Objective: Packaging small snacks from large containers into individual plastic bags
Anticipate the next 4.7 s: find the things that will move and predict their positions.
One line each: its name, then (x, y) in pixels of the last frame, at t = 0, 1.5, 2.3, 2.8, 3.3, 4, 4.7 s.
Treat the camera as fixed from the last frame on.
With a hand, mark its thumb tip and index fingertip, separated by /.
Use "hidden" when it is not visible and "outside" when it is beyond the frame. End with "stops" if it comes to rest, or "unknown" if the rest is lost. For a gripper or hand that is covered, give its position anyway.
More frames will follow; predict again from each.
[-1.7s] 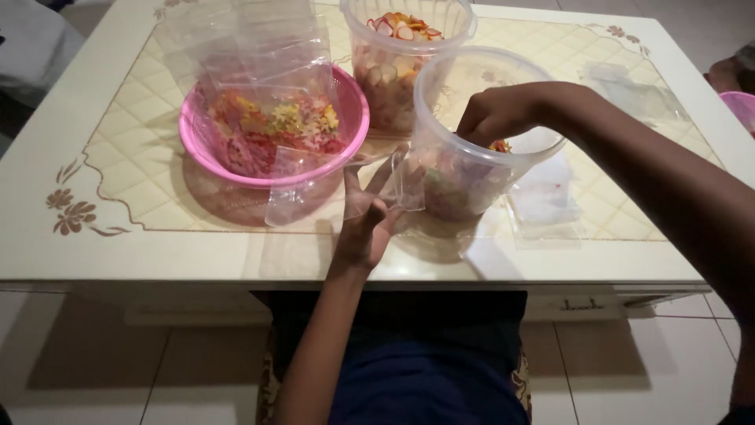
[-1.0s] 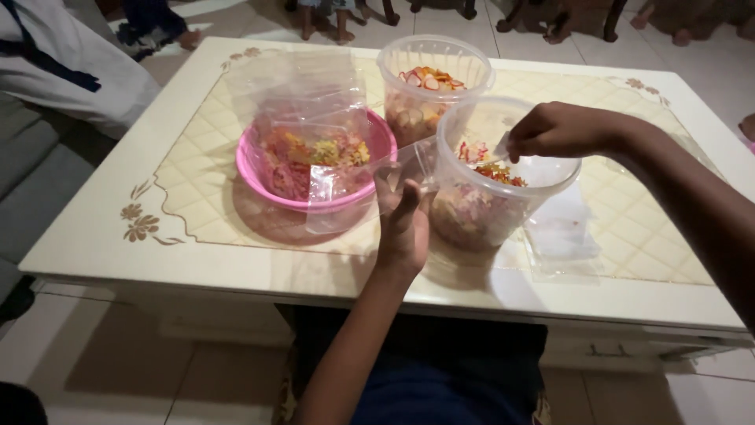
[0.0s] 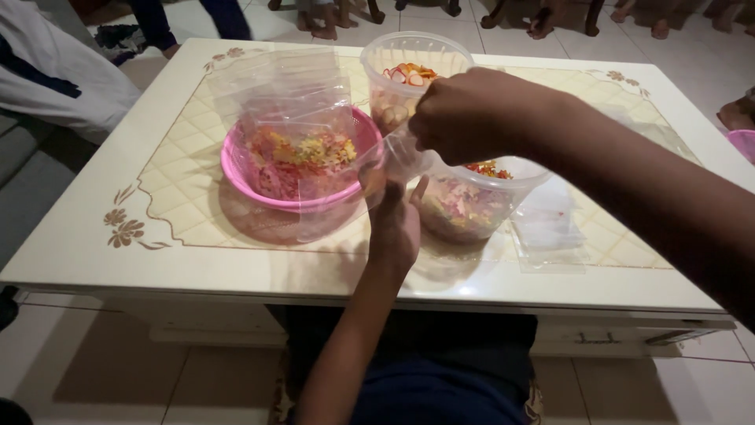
small clear plastic spoon: (407, 148) hidden (492, 139) (477, 143) (413, 142) (442, 149) (465, 155)
left hand: (397, 182)/(383, 149) (410, 198)/(380, 172) (407, 178)/(389, 161) (409, 180)/(392, 165) (380, 176)/(380, 161) (401, 199)/(378, 172) (391, 169)/(374, 155)
right hand: (451, 132)/(448, 140) (475, 172)/(470, 178) (524, 137)/(510, 151) (507, 133)/(489, 149) (446, 128)/(444, 135) (476, 167)/(476, 169) (488, 147)/(474, 162)

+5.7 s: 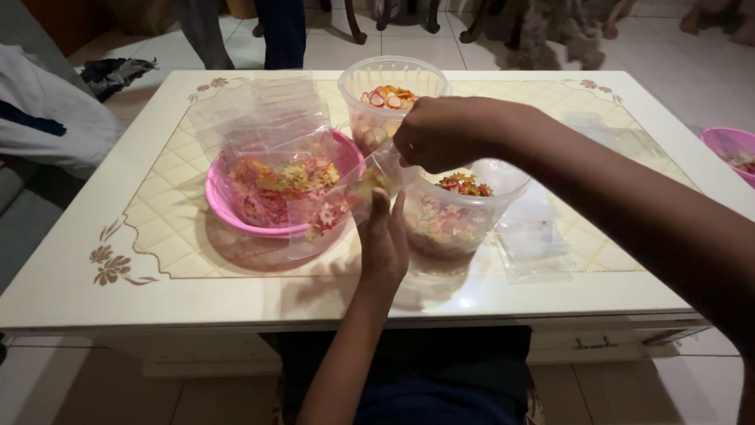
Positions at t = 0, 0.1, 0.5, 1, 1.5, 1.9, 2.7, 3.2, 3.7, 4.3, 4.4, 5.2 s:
clear plastic snack bag: (348, 203) (345, 202) (345, 195) (382, 163) (413, 220) (407, 228) (408, 233) (407, 237) (415, 247) (419, 250) (419, 248) (419, 244)
left hand: (378, 183)/(360, 168) (371, 188)/(359, 173) (352, 183)/(362, 165) (370, 238)/(377, 175) (415, 262)/(418, 251) (420, 259)/(414, 249) (422, 265)/(417, 245) (437, 276)/(424, 269) (429, 266)/(430, 265) (417, 259)/(424, 254) (416, 263)/(424, 248) (446, 291)/(432, 264)
right hand: (413, 155)/(415, 166) (413, 150)/(417, 159) (491, 152)/(491, 151) (434, 127)/(426, 119) (436, 175)/(436, 170) (438, 267)/(432, 229) (438, 282)/(436, 268) (426, 295)/(425, 284) (428, 292)/(424, 271) (425, 298)/(421, 276) (429, 296)/(427, 275) (440, 287)/(450, 264)

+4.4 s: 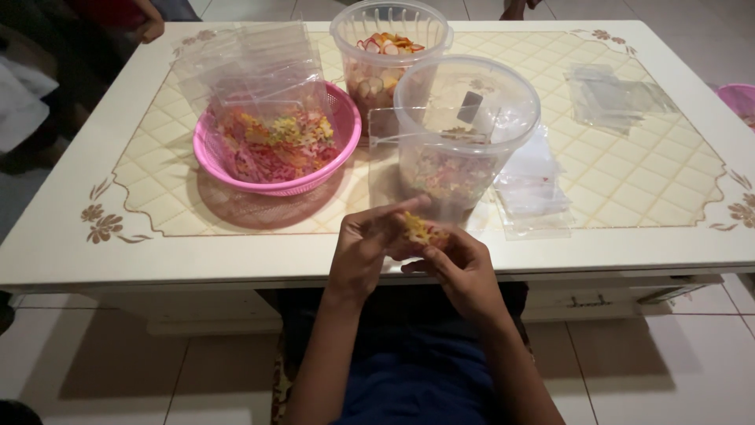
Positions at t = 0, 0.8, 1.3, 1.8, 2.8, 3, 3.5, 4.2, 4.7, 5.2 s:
clear plastic snack bag: (413, 198) (414, 195) (412, 191) (415, 197) (412, 192) (413, 193) (356, 206) (378, 160) (368, 161) (364, 159)
left hand: (409, 211)/(418, 198) (440, 242)/(427, 216) (433, 234)/(426, 217) (443, 246)/(437, 228) (427, 225)/(424, 213) (418, 227)/(414, 207) (343, 180)/(354, 123) (411, 156)/(386, 117) (398, 156)/(377, 118) (392, 156)/(371, 117)
right hand: (424, 248)/(421, 228) (435, 239)/(446, 216) (446, 249)/(453, 198) (435, 248)/(438, 206) (428, 247)/(427, 231) (433, 246)/(427, 227) (412, 262)/(407, 241) (448, 131)/(463, 134) (447, 128)/(457, 131) (442, 136)/(456, 133)

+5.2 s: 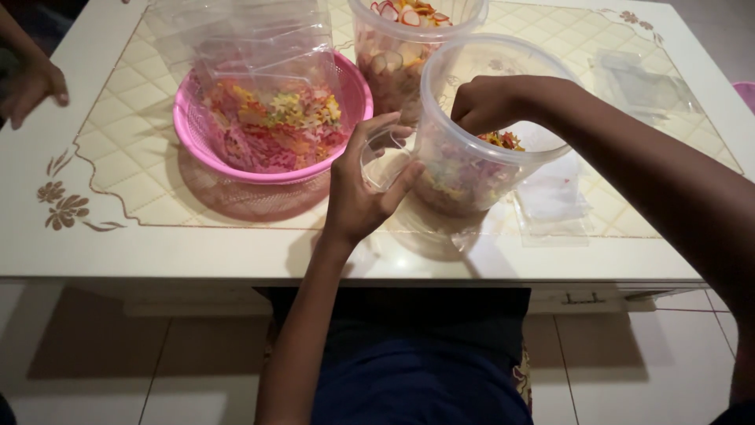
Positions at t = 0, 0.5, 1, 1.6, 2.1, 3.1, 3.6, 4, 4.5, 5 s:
clear plastic snack bag: (385, 165) (393, 157) (405, 158) (407, 164) (398, 168) (419, 163) (428, 162) (429, 161) (431, 155) (407, 163)
small clear plastic spoon: hidden (460, 114) (482, 105) (486, 105) (487, 106) (490, 107) (477, 117) (478, 116) (485, 109) (494, 58)
left hand: (419, 164)/(397, 115) (430, 162)/(406, 114) (443, 159)/(419, 112) (444, 165)/(422, 127) (433, 170)/(407, 123) (453, 165)/(423, 120) (462, 172)/(433, 127) (465, 171)/(432, 125) (463, 170)/(424, 121) (444, 160)/(417, 122)
right hand: (466, 133)/(481, 130) (478, 110)/(503, 105) (502, 103)/(534, 103) (497, 97)/(513, 97) (461, 133)/(457, 140) (504, 101)/(525, 116) (496, 106)/(523, 120) (495, 111)/(525, 126) (505, 97)/(528, 119) (521, 35)/(551, 42)

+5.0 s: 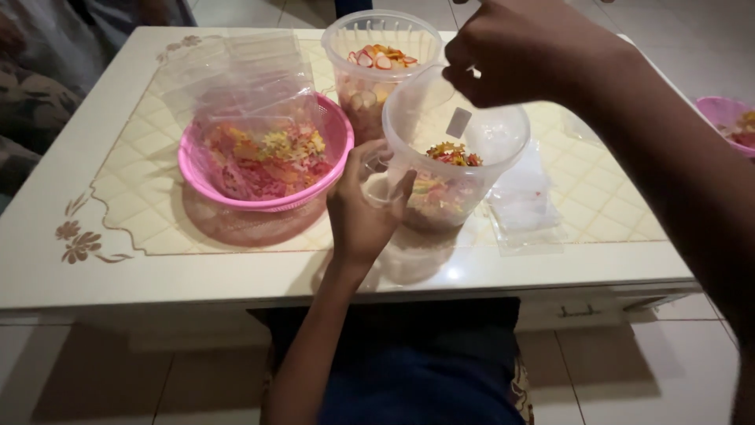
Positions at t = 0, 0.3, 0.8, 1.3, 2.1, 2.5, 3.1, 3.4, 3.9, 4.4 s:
clear plastic snack bag: (380, 181) (376, 186) (373, 184) (366, 186) (378, 181) (376, 182) (368, 186) (366, 186) (375, 185) (395, 187)
small clear plastic spoon: (446, 90) hidden hidden hidden (448, 124) (434, 112) (424, 141) (420, 152) (441, 135) (412, 153)
left hand: (412, 176)/(385, 145) (411, 183)/(381, 146) (407, 182)/(379, 145) (400, 180)/(369, 143) (407, 179)/(373, 145) (409, 178)/(374, 145) (397, 183)/(369, 145) (394, 182)/(367, 145) (405, 181)/(372, 141) (416, 181)/(378, 137)
right hand: (465, 70)/(491, 74) (466, 143)/(469, 141) (428, 180)/(431, 180) (435, 153)/(458, 148) (466, 116)/(495, 108) (436, 109)/(443, 115) (419, 166)/(421, 167) (427, 152)/(434, 160) (453, 132)/(453, 142) (440, 155)/(446, 155)

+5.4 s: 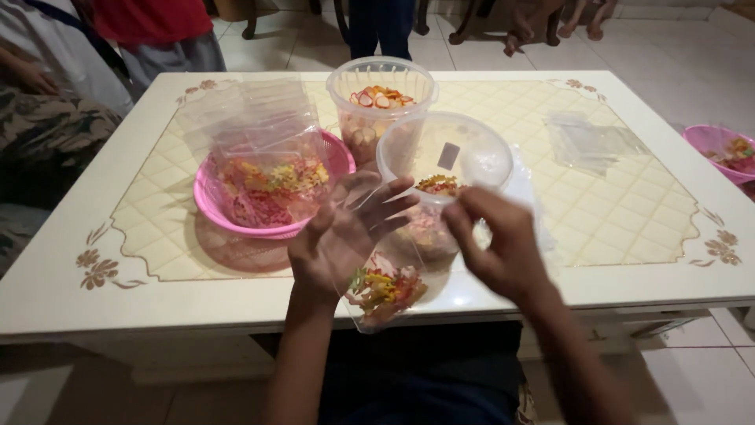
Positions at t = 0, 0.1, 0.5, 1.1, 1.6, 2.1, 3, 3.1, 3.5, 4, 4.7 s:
clear plastic snack bag: (377, 266) (381, 269) (395, 248) (381, 252) (377, 253) (377, 256) (375, 261) (376, 260) (378, 256) (381, 257) (375, 261)
left hand: (322, 206)/(374, 175) (322, 205)/(382, 173) (398, 267)/(394, 277) (380, 258)/(381, 259) (383, 262)/(385, 257) (380, 270)/(380, 267) (388, 277)/(389, 273) (384, 272)/(390, 270) (380, 267)/(383, 261) (384, 266)/(392, 272) (384, 268)/(381, 278)
right hand: (443, 212)/(454, 231) (416, 283)/(414, 269) (385, 294)/(392, 284) (372, 290)/(382, 288) (373, 289)/(389, 301) (373, 301)/(391, 309) (379, 306)/(400, 311) (381, 304)/(402, 312) (382, 289)/(396, 306) (379, 286)/(393, 294) (383, 295)/(397, 298)

